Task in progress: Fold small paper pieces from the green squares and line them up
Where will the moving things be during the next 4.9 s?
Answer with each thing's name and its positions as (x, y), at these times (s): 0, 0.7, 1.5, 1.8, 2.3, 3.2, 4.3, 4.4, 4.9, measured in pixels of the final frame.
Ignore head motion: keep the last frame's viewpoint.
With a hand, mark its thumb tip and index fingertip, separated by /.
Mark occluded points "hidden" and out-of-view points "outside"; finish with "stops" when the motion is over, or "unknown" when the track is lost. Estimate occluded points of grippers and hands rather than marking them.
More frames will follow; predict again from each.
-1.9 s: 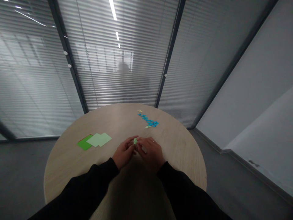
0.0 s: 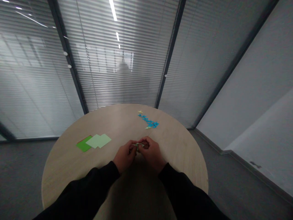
right hand: (138, 146)/(139, 143) (138, 144)/(140, 142) (137, 146)/(139, 146) (136, 146)/(139, 146) (138, 146)/(139, 147) (140, 143)/(140, 145) (141, 140)/(140, 145) (144, 138)/(141, 144) (138, 143)/(139, 144)

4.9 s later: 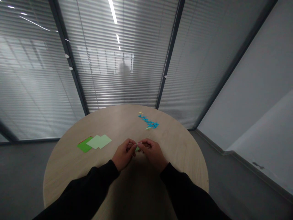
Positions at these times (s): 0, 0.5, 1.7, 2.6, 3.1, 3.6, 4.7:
small folded light green paper: (138, 148) (137, 148) (136, 151) (133, 145) (136, 147) (135, 145) (137, 147)
left hand: (138, 144)/(136, 147) (137, 142)/(137, 144) (138, 145)/(137, 149) (133, 140)/(132, 142) (138, 147)/(136, 145) stops

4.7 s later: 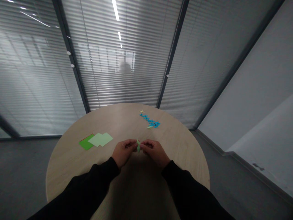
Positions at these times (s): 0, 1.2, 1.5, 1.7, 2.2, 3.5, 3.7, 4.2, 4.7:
left hand: (139, 144)/(140, 144) (142, 148)/(138, 142) stops

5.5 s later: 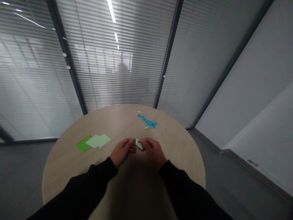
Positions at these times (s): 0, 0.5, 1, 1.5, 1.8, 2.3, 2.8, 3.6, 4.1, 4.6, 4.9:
left hand: (136, 141)/(137, 142) (138, 144)/(138, 145) (138, 144)/(140, 149) (138, 142)/(137, 150) (137, 142)/(137, 147) (137, 143)/(137, 147) (139, 147)/(139, 146) (137, 146)/(134, 145) (137, 145)/(133, 145) (137, 146)/(136, 146) (138, 147)/(137, 145)
right hand: (141, 141)/(138, 144) (137, 146)/(138, 142) (139, 144)/(139, 143) (138, 144)/(138, 147) (138, 145)/(136, 145) (140, 150)/(137, 149) (140, 149)/(138, 148) (133, 151)/(138, 147) (140, 148)/(140, 147) stops

